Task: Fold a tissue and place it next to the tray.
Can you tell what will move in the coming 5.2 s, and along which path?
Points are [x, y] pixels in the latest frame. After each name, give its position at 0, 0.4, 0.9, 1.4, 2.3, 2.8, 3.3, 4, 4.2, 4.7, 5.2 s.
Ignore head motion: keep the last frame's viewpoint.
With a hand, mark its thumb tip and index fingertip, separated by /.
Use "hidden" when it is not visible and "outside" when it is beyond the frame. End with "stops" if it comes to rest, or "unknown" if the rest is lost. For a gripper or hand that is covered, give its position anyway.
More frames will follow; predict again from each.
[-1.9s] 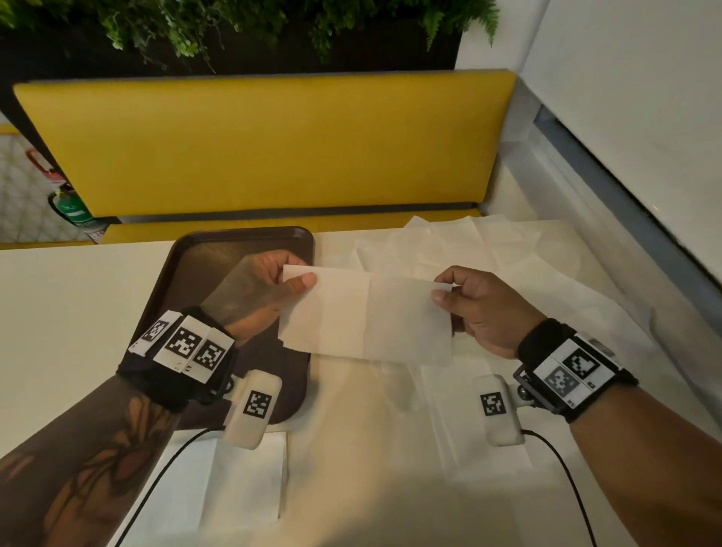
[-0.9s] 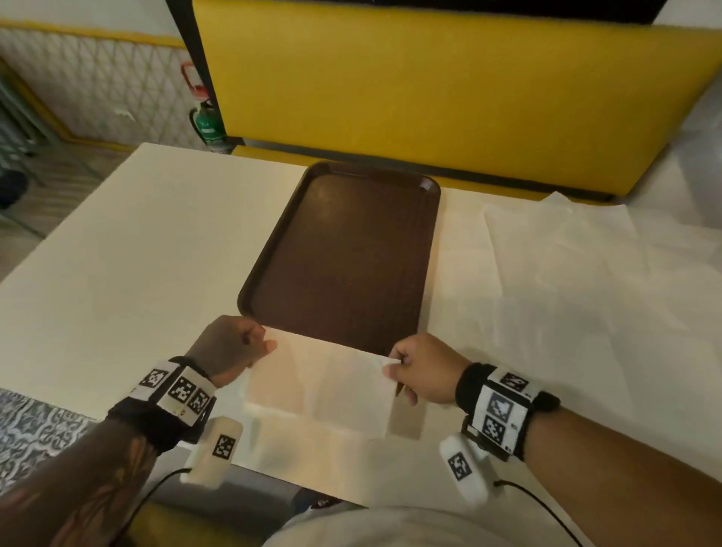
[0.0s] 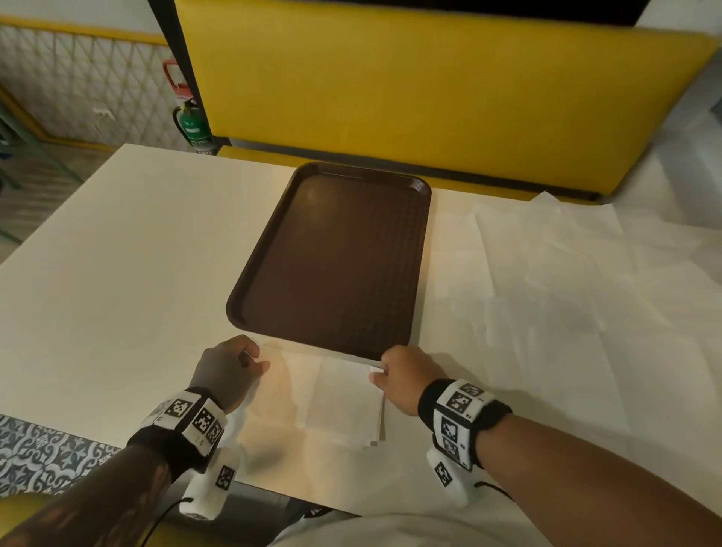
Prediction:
white paper tissue: [316, 395] [336, 392] [454, 400] [454, 400] [454, 400] [454, 400] [454, 400] [454, 400] [454, 400] hidden hidden
white paper tissue: hidden hidden [582, 380] [581, 366] [577, 318] [597, 258] [611, 274] [454, 308] [362, 358] [309, 395] [315, 395]
left hand: [267, 360]/[255, 357] [284, 379]/[287, 360] [385, 358]/[384, 339] [546, 341]/[537, 327] [580, 293]/[570, 286] [603, 225]/[589, 226] [634, 243]/[607, 232] [403, 257]/[398, 261] [311, 322]/[300, 335] [263, 362]/[240, 376] [281, 361]/[264, 342]
right hand: [368, 373]/[386, 381] [368, 391]/[372, 374] [571, 352]/[591, 335] [592, 353]/[596, 327] [590, 287]/[602, 294] [585, 261]/[600, 243] [606, 271]/[586, 267] [522, 312]/[531, 329] [427, 359]/[437, 373] [373, 378]/[383, 393] [367, 375]/[387, 378]

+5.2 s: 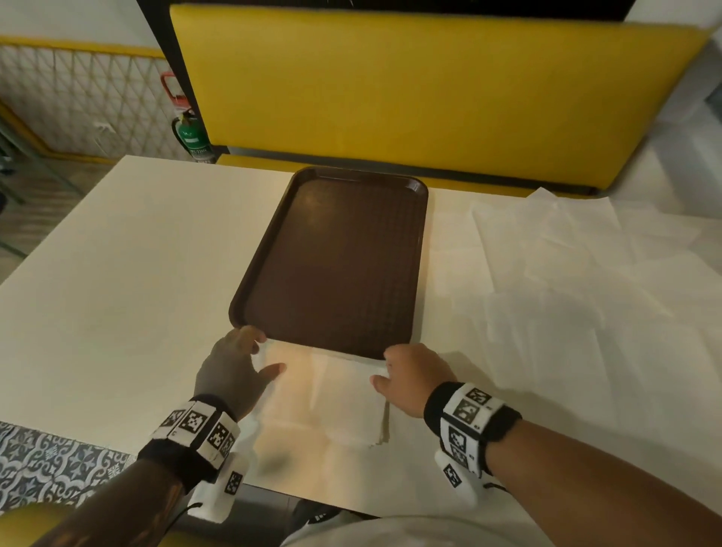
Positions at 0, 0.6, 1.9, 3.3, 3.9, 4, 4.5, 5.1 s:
white paper tissue: [319, 395] [341, 394] [341, 394] [341, 394] hidden hidden hidden hidden
white paper tissue: hidden hidden [686, 301] [450, 320] [318, 393] [318, 394] [319, 393] [377, 393]
left hand: [285, 363]/[267, 345] [331, 363]/[327, 348] [625, 341]/[586, 286] [373, 286]/[365, 287] [277, 358]/[260, 357] [277, 359]/[261, 352] [279, 360]/[262, 352] [388, 319]/[379, 306]
right hand: [371, 374]/[390, 376] [401, 371]/[409, 356] [628, 240]/[637, 257] [500, 310]/[509, 325] [371, 383]/[384, 392] [370, 384]/[383, 387] [374, 373]/[390, 382] [471, 350]/[484, 351]

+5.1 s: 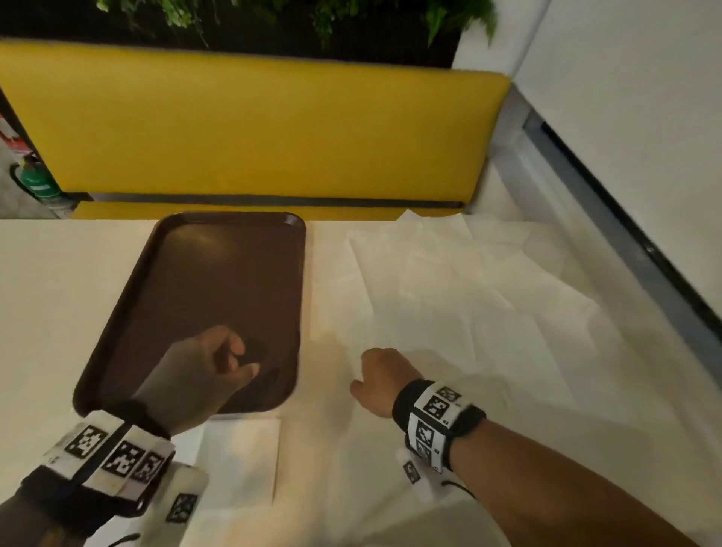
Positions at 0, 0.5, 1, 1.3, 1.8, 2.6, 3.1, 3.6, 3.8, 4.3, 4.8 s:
white paper tissue: hidden [437, 341] [429, 343] [442, 305] [379, 326] [409, 320] [438, 319] [372, 333] [382, 322] [335, 330] [274, 363]
left hand: [255, 370]/[242, 358] [390, 353]/[379, 343] [398, 353]/[385, 343] [387, 288]/[398, 316] [384, 304]/[386, 296] [379, 312]/[379, 284] [408, 322]/[393, 319] [363, 317]/[366, 297] [382, 319]/[360, 283] [324, 309]/[333, 296] [200, 323]/[195, 340]
right hand: [352, 378]/[366, 375] [441, 353]/[439, 327] [434, 333]/[430, 326] [398, 334]/[396, 319] [440, 269]/[439, 268] [430, 261]/[421, 242] [434, 263]/[428, 232] [403, 313]/[408, 311] [390, 291]/[389, 270] [334, 286]/[322, 285] [327, 341]/[332, 348]

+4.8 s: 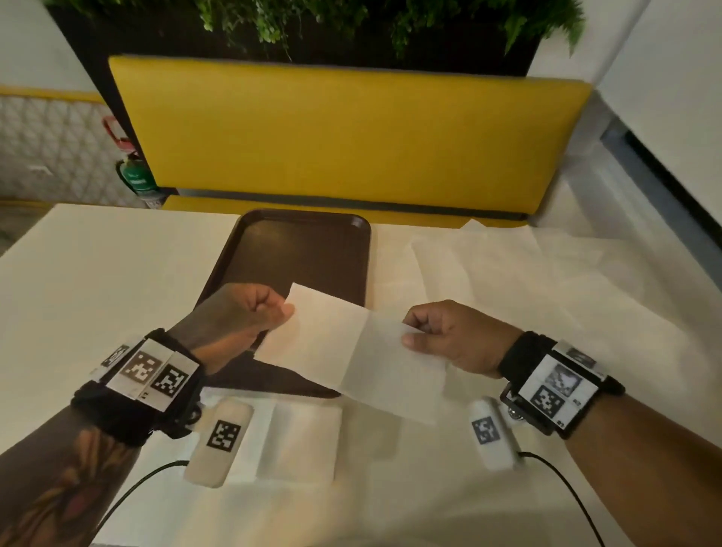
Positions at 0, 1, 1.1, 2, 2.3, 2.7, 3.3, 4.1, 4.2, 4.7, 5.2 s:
white paper tissue: [352, 352] [256, 441] [256, 442] [329, 427] stops
white paper tissue: hidden [470, 352] [470, 352] [470, 352] [470, 352] [466, 328] [512, 264] [482, 269] [475, 285] [450, 284] [384, 331]
left hand: [291, 307]/[285, 322] [215, 417]/[203, 430] [216, 417]/[203, 426] [405, 350]/[391, 348] [452, 344]/[445, 340] [424, 315]/[423, 311] [455, 323]/[434, 258] [421, 272]/[409, 225] [414, 266]/[413, 248] [397, 259]/[393, 260] [330, 288]/[319, 295]
right hand: [403, 337]/[405, 345] [328, 408]/[344, 415] [326, 410]/[343, 413] [472, 328]/[483, 326] [466, 289]/[487, 293] [479, 279]/[473, 288] [566, 234]/[575, 244] [524, 326]/[519, 270] [504, 343]/[500, 286] [502, 301]/[494, 289] [461, 323]/[459, 338]

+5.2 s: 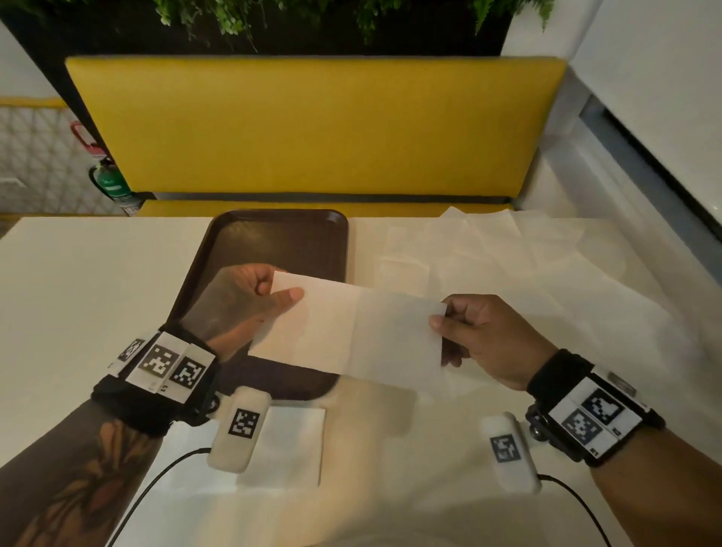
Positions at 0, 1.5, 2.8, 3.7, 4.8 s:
white paper tissue: [352, 333] [234, 451] [295, 446] stops
white paper tissue: hidden [477, 347] [477, 347] [472, 341] [396, 335]
left hand: [297, 290]/[285, 299] [222, 431]/[225, 415] [424, 367]/[413, 363] [451, 323]/[453, 310] [343, 307]/[337, 294]
right hand: [433, 318]/[432, 333] [296, 457]/[295, 425] [498, 359]/[499, 360] [508, 327]/[515, 321] [468, 325]/[464, 338]

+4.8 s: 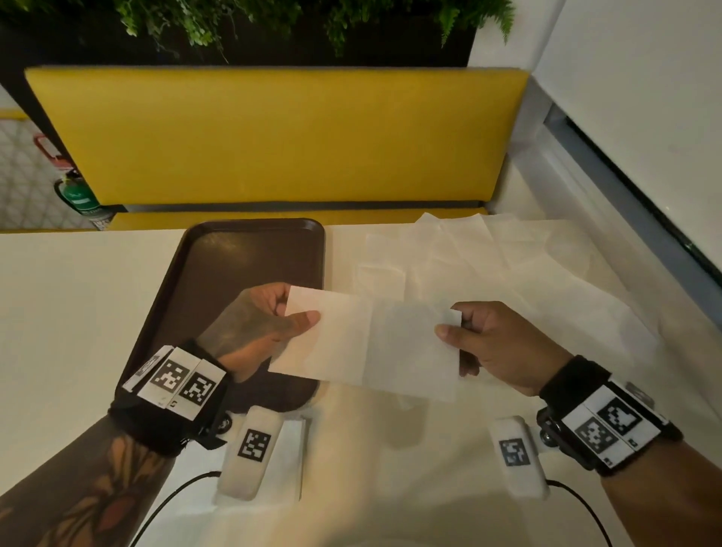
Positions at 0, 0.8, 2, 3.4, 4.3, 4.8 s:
white paper tissue: [368, 342] [189, 485] [267, 429] stops
white paper tissue: hidden [420, 341] [420, 341] [421, 306] [381, 317] [267, 413]
left hand: [317, 316]/[311, 303] [170, 451]/[151, 436] [367, 342]/[359, 338] [363, 285]/[365, 262] [316, 286]/[320, 282] [206, 387]/[172, 400]
right hand: [440, 328]/[437, 341] [288, 436]/[300, 451] [452, 359]/[438, 324] [489, 279]/[478, 277] [445, 292]/[447, 302] [332, 379]/[335, 389]

